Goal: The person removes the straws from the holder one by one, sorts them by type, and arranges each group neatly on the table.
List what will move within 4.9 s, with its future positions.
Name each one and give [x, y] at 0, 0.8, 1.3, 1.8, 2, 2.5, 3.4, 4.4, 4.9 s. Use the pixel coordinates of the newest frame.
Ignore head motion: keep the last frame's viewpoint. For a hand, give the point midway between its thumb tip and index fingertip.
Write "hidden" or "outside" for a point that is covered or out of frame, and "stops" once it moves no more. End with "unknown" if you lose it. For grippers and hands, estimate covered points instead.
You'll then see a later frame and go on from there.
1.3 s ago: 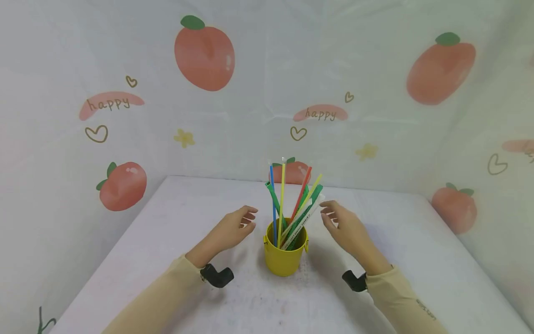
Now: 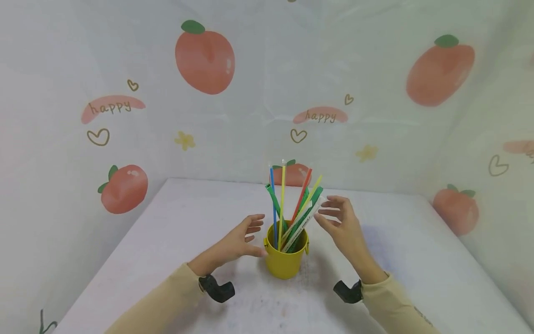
white paper-wrapped straw: [302, 227] [302, 227] [302, 227] [303, 227] [303, 227] [303, 227] [303, 227] [319, 210] [352, 176]
left hand: [264, 234] [271, 240] [272, 243] [271, 246] stops
right hand: [320, 208] [316, 211] [314, 212] [312, 214] [312, 213] [312, 213] [312, 213] [336, 192] [377, 152]

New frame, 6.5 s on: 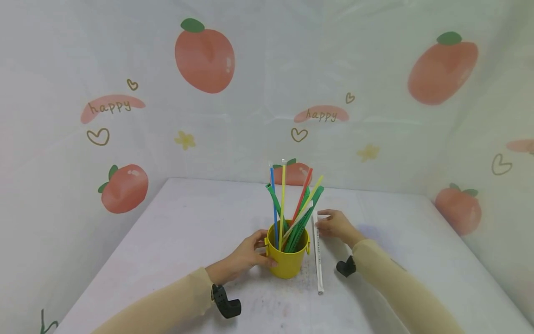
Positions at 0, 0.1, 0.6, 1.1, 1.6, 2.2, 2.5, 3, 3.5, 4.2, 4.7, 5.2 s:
green wrapped straw: [305, 220] [305, 220] [305, 220] [305, 220] [305, 220] [305, 220] [305, 220] [305, 220] [305, 220] [305, 220] [311, 217] [320, 208]
right hand: [315, 220] [315, 221] [314, 223] [315, 225] [315, 225] [320, 199] [324, 190] [321, 199] [313, 208] [311, 210] [316, 206] [329, 195]

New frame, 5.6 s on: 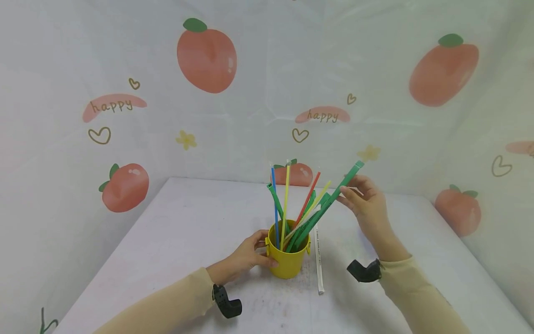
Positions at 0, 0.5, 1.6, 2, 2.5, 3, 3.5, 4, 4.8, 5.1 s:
green wrapped straw: [331, 199] [343, 193] [350, 206] [340, 219] [336, 231] [332, 245] [328, 250] [326, 253] stops
right hand: [343, 186] [359, 177] [366, 177] [350, 188] [338, 201] [330, 213] [324, 222] [323, 226] stops

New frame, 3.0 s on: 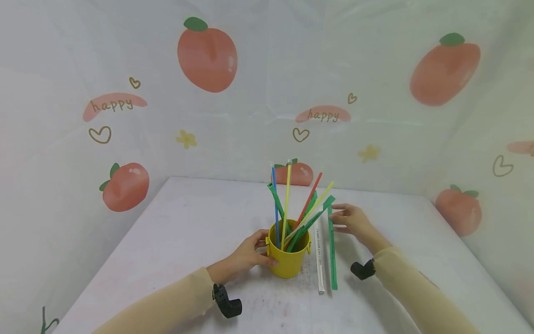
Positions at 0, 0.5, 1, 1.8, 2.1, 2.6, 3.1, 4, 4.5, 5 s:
green wrapped straw: [332, 245] [328, 249] [326, 252] stops
right hand: [330, 213] [325, 221] [323, 225] [322, 227] [322, 228] [323, 229] [322, 229] [327, 213] [329, 201] [328, 208]

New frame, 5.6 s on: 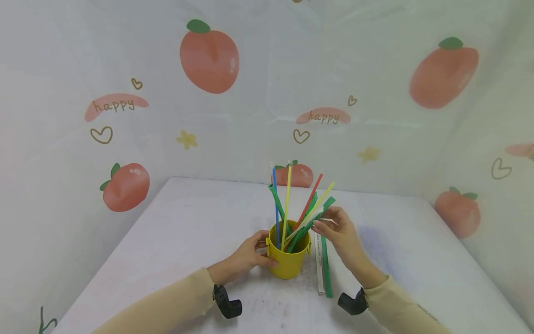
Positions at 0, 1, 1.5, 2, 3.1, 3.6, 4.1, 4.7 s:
green wrapped straw: [310, 225] [313, 223] [319, 216] [330, 204] [360, 197] [356, 206] [349, 222] [340, 245]
right hand: [317, 221] [317, 219] [326, 209] [340, 193] [373, 175] [367, 183] [353, 197] [338, 217]

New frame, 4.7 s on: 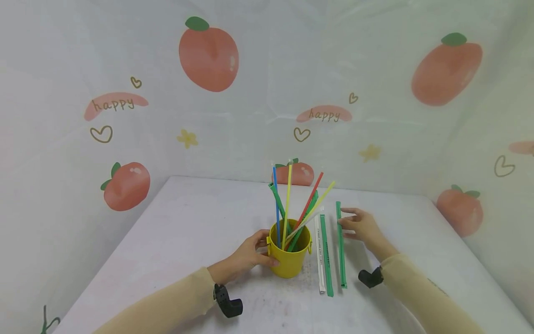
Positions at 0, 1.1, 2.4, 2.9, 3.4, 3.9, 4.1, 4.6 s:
green wrapped straw: [341, 244] [336, 254] stops
right hand: [339, 216] [331, 228] [331, 231] [331, 231] [331, 230] [334, 220] [334, 211] [332, 204]

